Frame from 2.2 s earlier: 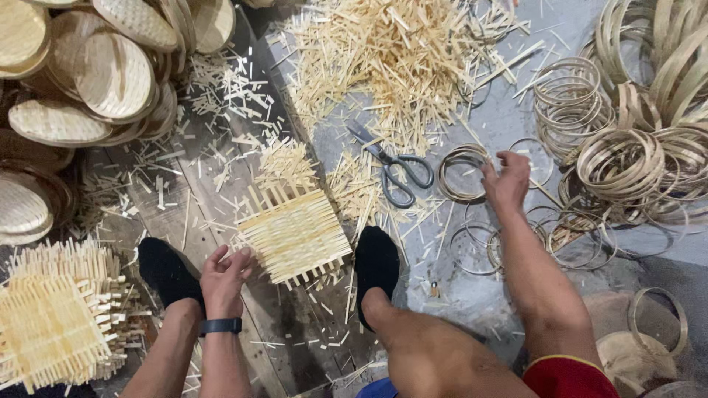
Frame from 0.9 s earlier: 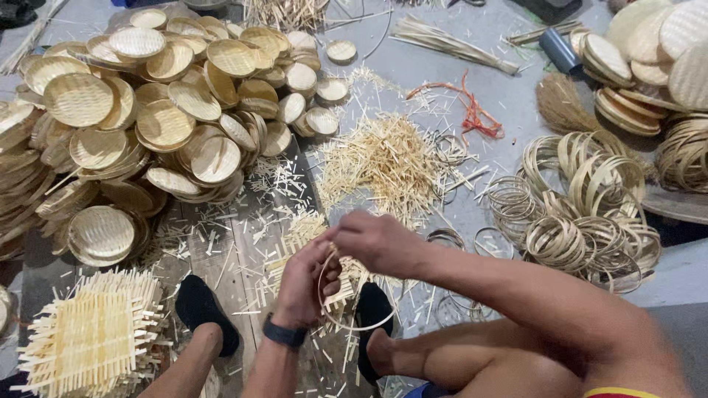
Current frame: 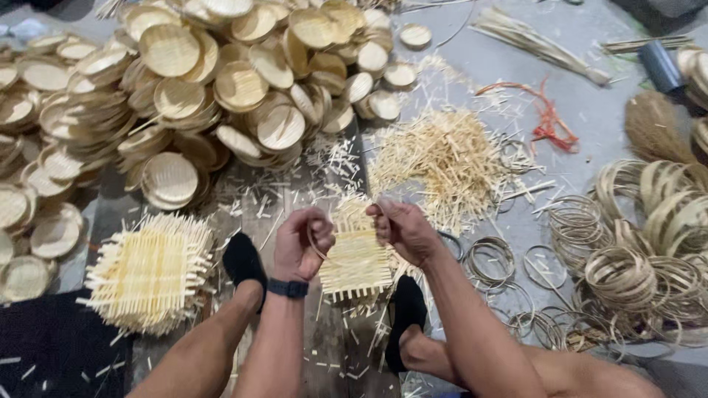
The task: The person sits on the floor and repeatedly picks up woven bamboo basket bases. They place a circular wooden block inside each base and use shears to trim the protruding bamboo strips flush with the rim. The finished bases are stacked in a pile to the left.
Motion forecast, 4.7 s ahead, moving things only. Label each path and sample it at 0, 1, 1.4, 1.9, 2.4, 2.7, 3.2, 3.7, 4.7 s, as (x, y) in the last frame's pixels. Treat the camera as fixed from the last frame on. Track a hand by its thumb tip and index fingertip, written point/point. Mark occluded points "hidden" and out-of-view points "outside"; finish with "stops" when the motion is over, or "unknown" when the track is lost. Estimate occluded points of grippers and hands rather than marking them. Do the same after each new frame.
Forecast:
thin bamboo ring: (345, 234) (350, 251) (352, 276) (350, 271) (351, 274) (355, 279) (354, 278) (356, 276) (346, 276)
left hand: (309, 205)/(316, 213) (320, 225)/(324, 235) (324, 264)/(322, 261) (327, 267)/(323, 261) (326, 271)/(322, 265) (330, 273)/(324, 271) (331, 267)/(326, 266) (348, 244)/(348, 242) (327, 255)/(324, 262)
right hand: (385, 201)/(370, 214) (373, 230)/(368, 237) (369, 255)/(373, 252) (370, 256)/(373, 251) (371, 261)/(373, 256) (374, 266)/(375, 261) (374, 264)/(375, 260) (348, 293)/(351, 304) (366, 249)/(368, 252)

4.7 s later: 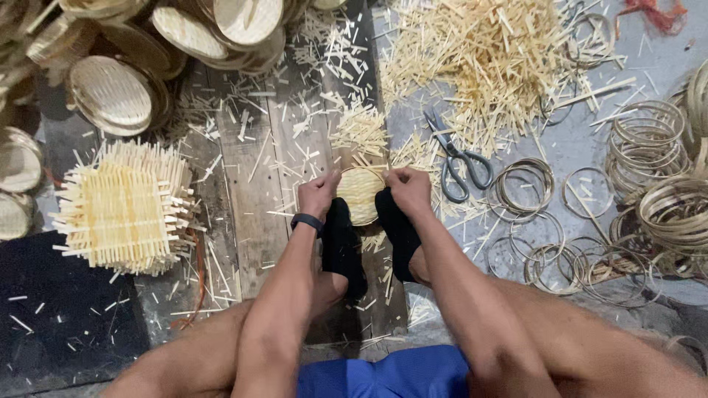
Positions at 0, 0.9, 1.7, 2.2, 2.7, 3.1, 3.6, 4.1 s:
large metal shears: (455, 155) (448, 151) (437, 198) (422, 178) (416, 173) stops
woven bamboo mat: (360, 195) (369, 176) (372, 167) (373, 172) (376, 175) (377, 172) (378, 182) (379, 180)
thin bamboo ring: (360, 196) (365, 177) (369, 170) (370, 175) (373, 178) (374, 176) (375, 186) (376, 183)
round wooden block with handle: hidden (362, 178) (369, 175) (370, 179) (372, 184) (373, 181) (373, 191) (373, 187)
left hand: (336, 173)/(333, 181) (374, 205)/(378, 197) (382, 180)/(369, 157) (385, 182)/(362, 164) (380, 191)/(373, 164) (387, 185)/(380, 164) (379, 200)/(377, 175) (383, 197)/(387, 173)
right hand: (384, 171)/(386, 174) (459, 183)/(472, 166) (431, 214)/(448, 196) (432, 187)/(446, 178) (425, 187)/(444, 173) (426, 188)/(442, 170) (424, 185)/(439, 169) (420, 183)/(438, 170)

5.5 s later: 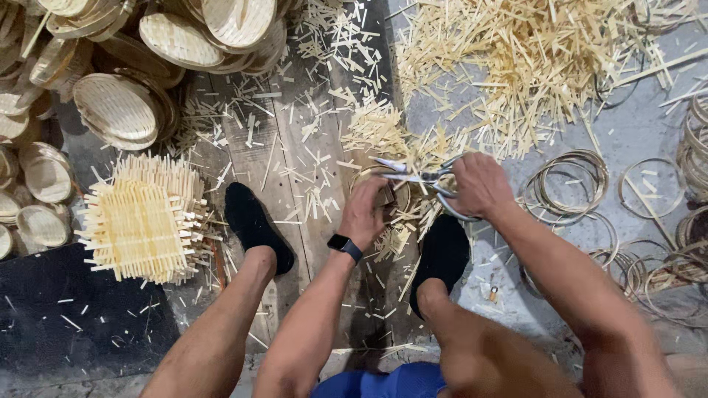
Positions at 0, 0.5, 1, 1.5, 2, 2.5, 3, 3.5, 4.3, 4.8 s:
large metal shears: (429, 179) (493, 154) stops
woven bamboo mat: (381, 193) (384, 197) (393, 203) (389, 198) (388, 193) (346, 190) hidden hidden hidden hidden
thin bamboo ring: (381, 193) (384, 197) (393, 203) (389, 198) (388, 193) (346, 190) hidden hidden hidden hidden
round wooden block with handle: (381, 196) (382, 195) (393, 201) (389, 196) (402, 204) (421, 208) (394, 213) (367, 199) stops
square woven bamboo mat: (138, 224) (138, 224) (138, 224) (138, 224) (138, 224) (138, 224) (138, 224) (138, 224) (143, 219) (259, 138)
left hand: (374, 208)/(383, 181) (363, 182)/(351, 172) (373, 190)/(365, 188) (372, 213)/(375, 215) (386, 190)/(385, 182) (338, 154)/(332, 162) (366, 189)/(366, 196) (239, 185)/(213, 181) (167, 240)/(172, 239) (261, 213)/(268, 205)
right hand: (442, 190)/(465, 175) (490, 182)/(518, 161) (409, 184)/(417, 190) (412, 208)/(416, 213) (396, 205)/(403, 191) (439, 201)/(436, 205) (419, 205)/(415, 212) (394, 202)/(389, 205) (407, 201)/(401, 209) (421, 191)/(408, 195)

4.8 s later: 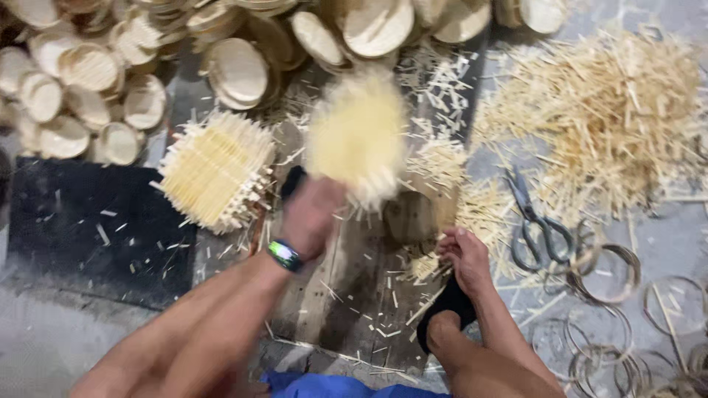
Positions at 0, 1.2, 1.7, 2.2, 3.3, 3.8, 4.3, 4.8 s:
woven bamboo mat: (356, 138) (418, 214) (416, 217) (412, 214) (427, 210) stops
square woven bamboo mat: (356, 133) (241, 125) (221, 158) stops
thin bamboo ring: hidden hidden hidden hidden (522, 265) (479, 277) (442, 297) (405, 199)
left hand: (331, 194)/(339, 190) (228, 181)/(235, 159) (390, 219)/(382, 206) (380, 221)/(368, 208) (503, 244)/(505, 231) (458, 231)/(470, 253) (408, 184)/(411, 241) (361, 158)/(376, 173)
right hand: (461, 230)/(446, 230) (432, 255)/(437, 240) (439, 231)/(443, 227) (488, 230)/(492, 222) (546, 256)/(547, 253) (474, 251)/(485, 234) (416, 254)/(431, 242) (469, 182)/(443, 185)

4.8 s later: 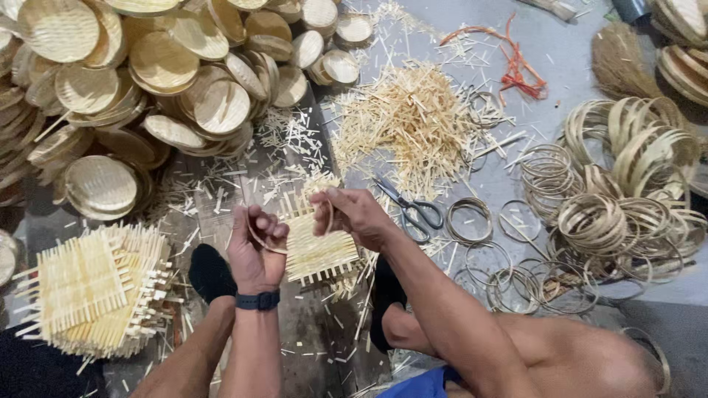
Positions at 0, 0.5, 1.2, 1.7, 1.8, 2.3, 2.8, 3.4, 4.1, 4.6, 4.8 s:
thin bamboo ring: (290, 224) (320, 252) (324, 245) (325, 244) (324, 243) (324, 245) (328, 244) (326, 241) (329, 244) (332, 250) (327, 246)
left hand: (239, 209)/(257, 214) (292, 216)/(290, 233) (297, 242)/(292, 238) (300, 251)/(295, 246) (301, 250)/(296, 246) (305, 256)/(299, 251) (306, 243)/(298, 250) (309, 232)/(305, 227) (321, 217)/(316, 223) (322, 226)/(318, 234) (313, 228)/(308, 222)
right hand: (327, 189)/(313, 202) (326, 205)/(338, 224) (342, 228)/(347, 221) (346, 231)/(349, 227) (346, 230)/(348, 226) (344, 230)/(347, 225) (346, 230)/(349, 227) (341, 237)/(344, 247) (343, 242)/(346, 253) (342, 226)/(349, 233) (367, 202)/(373, 209)

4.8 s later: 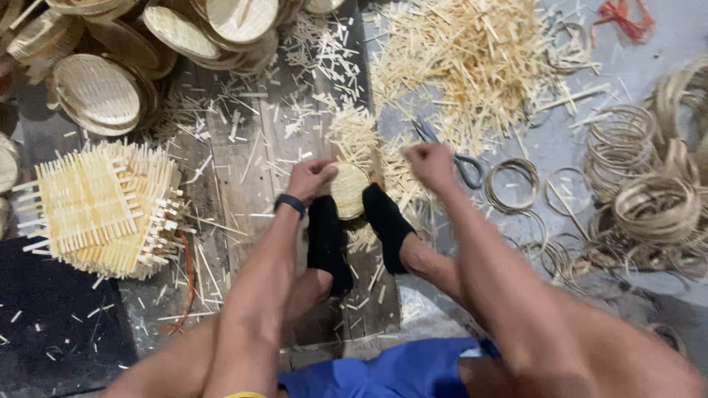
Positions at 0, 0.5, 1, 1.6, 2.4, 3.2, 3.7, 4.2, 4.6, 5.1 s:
large metal shears: (451, 155) (451, 155) (459, 159) (432, 195) (408, 202) (443, 222) (421, 199) (423, 186) (408, 178) (415, 179)
round wooden block with handle: hidden hidden (374, 183) (356, 189) (356, 190) (356, 187) (366, 189) stops
woven bamboo mat: (347, 190) (340, 179) (379, 182) (360, 188) (356, 188) (356, 186) (367, 187) stops
thin bamboo ring: (347, 191) (338, 177) (374, 183) (357, 190) (355, 190) (355, 189) (366, 189) stops
left hand: (334, 169)/(329, 162) (332, 172)/(321, 160) (364, 199)/(371, 167) (365, 197)/(348, 172) (366, 198)/(348, 174) (370, 186)/(339, 180) (378, 190)/(351, 194) (378, 191)/(348, 181) (375, 195)/(353, 182) (369, 203)/(362, 177)
right hand: (404, 150)/(408, 158) (590, 201)/(594, 193) (465, 190)/(479, 173) (423, 222)/(435, 219) (399, 224)/(410, 230) (432, 241)/(451, 235) (428, 219)/(441, 212) (440, 201)/(448, 188) (425, 190)/(436, 180) (432, 189)/(441, 179)

